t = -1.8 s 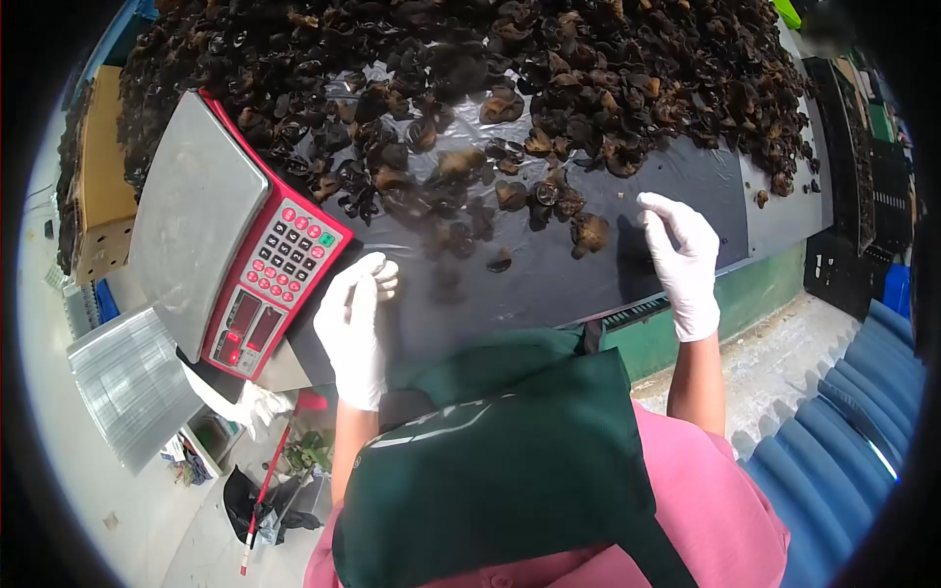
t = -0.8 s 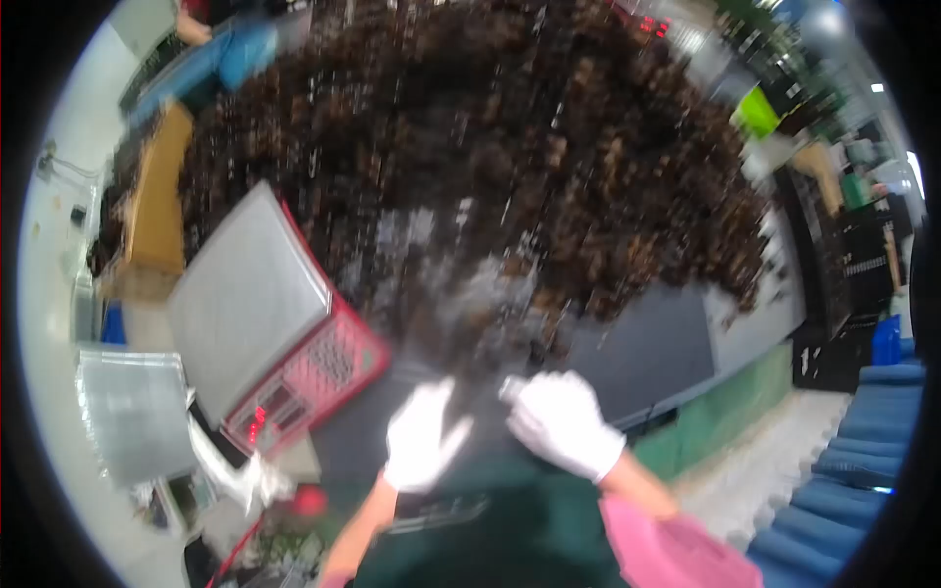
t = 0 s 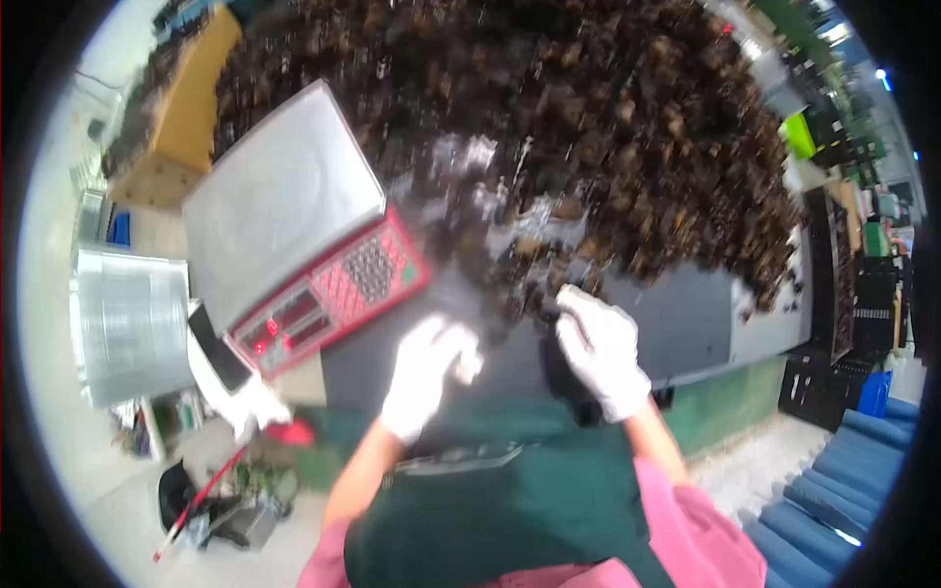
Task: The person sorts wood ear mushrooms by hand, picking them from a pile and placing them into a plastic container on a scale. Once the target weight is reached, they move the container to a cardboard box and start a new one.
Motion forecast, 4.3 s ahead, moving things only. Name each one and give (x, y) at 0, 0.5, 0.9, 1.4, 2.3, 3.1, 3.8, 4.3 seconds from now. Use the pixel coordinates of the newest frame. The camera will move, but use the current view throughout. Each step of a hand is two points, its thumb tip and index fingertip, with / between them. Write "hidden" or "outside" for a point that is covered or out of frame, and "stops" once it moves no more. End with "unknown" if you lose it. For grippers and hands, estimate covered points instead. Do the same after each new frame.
handful of wood ear mushrooms: hidden (535, 288) (519, 261) (468, 351) (444, 354) (439, 354) (429, 342) (419, 342)
left hand: (459, 331)/(467, 342) (423, 329)/(448, 324) (436, 321)/(462, 318) (444, 318)/(488, 322) (431, 318)/(464, 319) (430, 315)/(469, 327) (444, 320)/(467, 311) (427, 323)/(446, 308)
right hand: (565, 321)/(563, 302) (525, 300)/(524, 283) (534, 260)/(526, 262) (537, 312)/(523, 298) (533, 287)/(509, 287) (488, 248)/(489, 232) (499, 248)/(499, 270) (459, 240)/(452, 224)

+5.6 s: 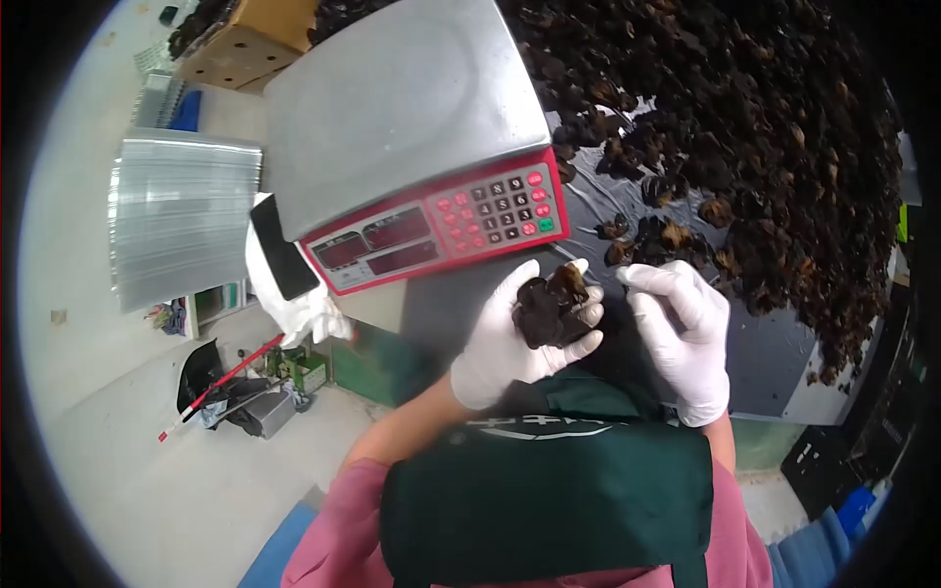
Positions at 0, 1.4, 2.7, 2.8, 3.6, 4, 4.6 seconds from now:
clear plastic container: hidden (151, 229) (436, 90) stops
handful of wood ear mushrooms: (553, 309) (337, 349) (359, 96) stops
handful of wood ear mushrooms: hidden hidden (604, 351) (604, 351) (591, 341) (606, 338) (630, 333)
left hand: (527, 262)/(575, 261) (307, 328)/(320, 310) (562, 290)/(572, 270) (576, 336)/(579, 317) (574, 331)/(579, 326) (632, 339)/(649, 319) (618, 338)/(624, 318)
right hand: (631, 302)/(626, 279) (109, 214)/(101, 196) (683, 364)/(685, 351) (679, 361)/(682, 351) (641, 364)/(638, 351) (704, 379)/(720, 358) (646, 373)/(658, 350)

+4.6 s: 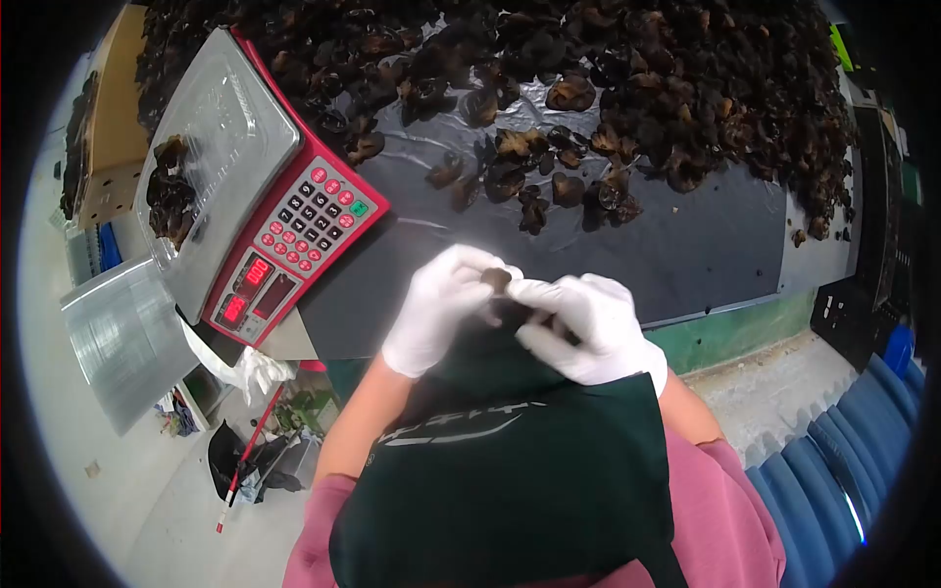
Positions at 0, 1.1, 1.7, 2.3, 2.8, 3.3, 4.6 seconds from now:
handful of wood ear mushrooms: (496, 281) (446, 299) (442, 305) (426, 310) (465, 310) (456, 300) (476, 296)
left hand: (489, 289)/(495, 263) (432, 246)/(488, 269) (444, 256)/(477, 272) (428, 260)/(461, 273) (488, 262)/(505, 243) (459, 248)/(486, 237) (469, 248)/(500, 238)
right hand: (533, 319)/(524, 291) (476, 271)/(463, 245) (581, 256)/(572, 238) (521, 203)/(523, 201) (534, 279)/(520, 273) (572, 214)/(585, 203) (587, 207)/(600, 202)

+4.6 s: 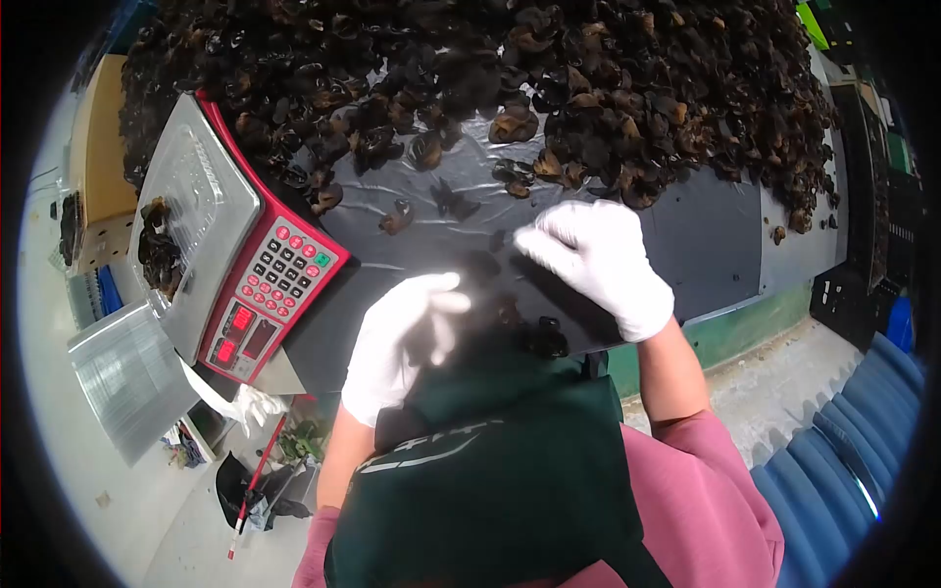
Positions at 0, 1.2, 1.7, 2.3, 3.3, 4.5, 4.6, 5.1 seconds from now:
handful of wood ear mushrooms: (421, 338) (431, 321) (426, 315) (409, 297) (399, 263) (385, 288) (385, 287) (363, 286)
left hand: (414, 293)/(449, 278) (425, 264)/(469, 270) (417, 285)/(450, 277) (390, 261)/(438, 241) (377, 234)/(415, 203) (343, 249)/(388, 221) (339, 248)/(388, 219) (319, 259)/(352, 225)
right hand: (529, 240)/(544, 233) (527, 170)/(510, 203) (438, 155)/(414, 143) (441, 136)/(452, 127) (452, 194)/(440, 187) (392, 188)/(382, 174) (394, 241)/(379, 227) (334, 163)/(338, 159)

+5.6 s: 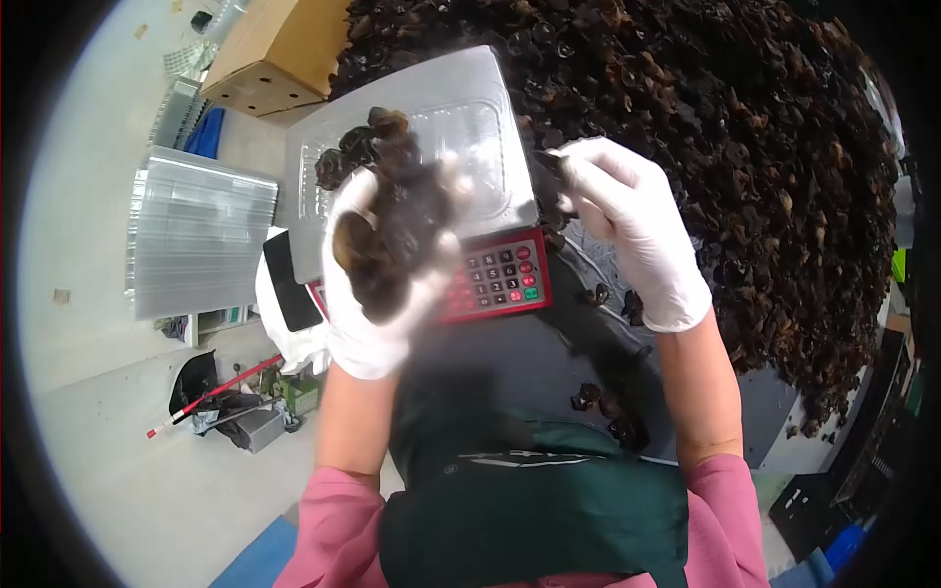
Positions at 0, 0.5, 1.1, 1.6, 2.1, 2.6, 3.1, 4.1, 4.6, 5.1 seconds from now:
handful of wood ear mushrooms: (391, 238) (432, 157) stops
handful of wood ear mushrooms: hidden hidden hidden hidden hidden hidden hidden (645, 375) (630, 386) (637, 426)
wood ear mushroom scraps: (613, 410) (613, 410) (613, 410) (613, 410) (684, 469) hidden hidden hidden hidden hidden
wood ear mushroom piece: (551, 166) (481, 114) (481, 114) hidden hidden hidden hidden hidden hidden hidden
left hand: (345, 178)/(408, 147) (449, 150)/(448, 104) (501, 317)/(518, 292) (579, 417)/(602, 321) (661, 479)/(714, 448) (682, 348)/(718, 284) (608, 378)/(630, 301) (635, 354)/(643, 371) (621, 364)/(635, 381) (651, 386)/(656, 415)
right hand: (568, 162)/(555, 172) (575, 163)/(561, 153) (740, 354)/(736, 338) (611, 340)/(609, 319) (714, 466)/(715, 453) (751, 304)/(773, 286) (669, 406)/(683, 379) (708, 425)/(717, 411) (671, 422)/(676, 420) (645, 443)/(652, 442)

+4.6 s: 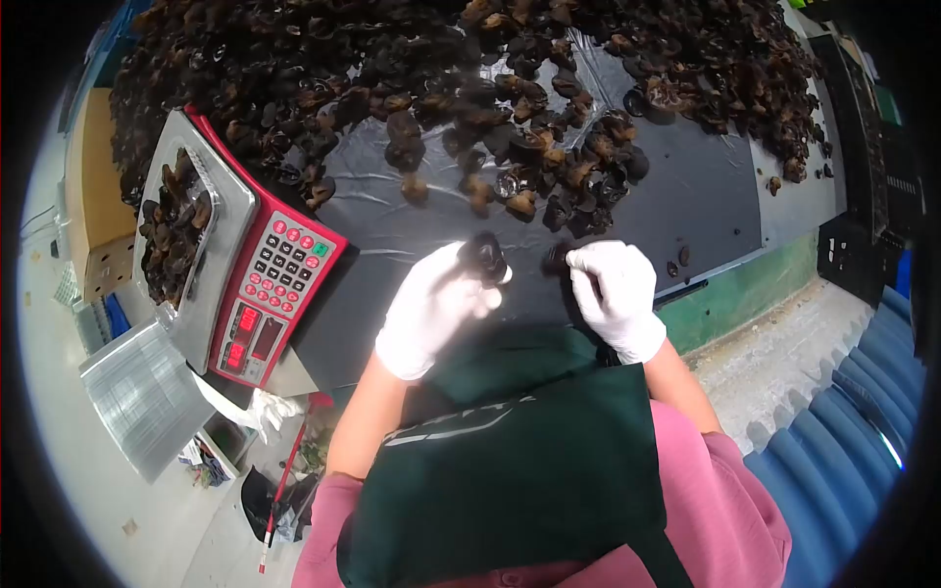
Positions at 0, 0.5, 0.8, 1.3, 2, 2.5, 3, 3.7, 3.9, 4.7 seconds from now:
handful of wood ear mushrooms: (482, 260) (518, 299) (497, 307) (495, 314) (498, 316) (504, 310) (505, 300) (516, 287) (524, 273) (503, 271)
wood ear mushroom piece: (631, 162) (631, 162) (631, 162) (631, 162) (631, 162) (636, 162) (655, 171) (588, 243) (531, 260) (508, 252)
left hand: (448, 247)/(487, 252) (494, 246)/(547, 270) (508, 267)/(533, 295) (517, 275)/(541, 258) (520, 277)/(539, 257) (526, 272)/(544, 253) (526, 264)/(545, 244) (540, 289)/(553, 234) (535, 277)/(549, 231) (481, 264)/(527, 231)
right hand: (582, 264)/(577, 260) (549, 311)/(545, 309) (598, 231)/(598, 210) (602, 254)/(594, 241) (614, 211)/(618, 191) (640, 173)/(642, 151) (665, 183)/(639, 192) (602, 267)/(595, 246) (588, 272)/(584, 253) (607, 222)/(597, 199)

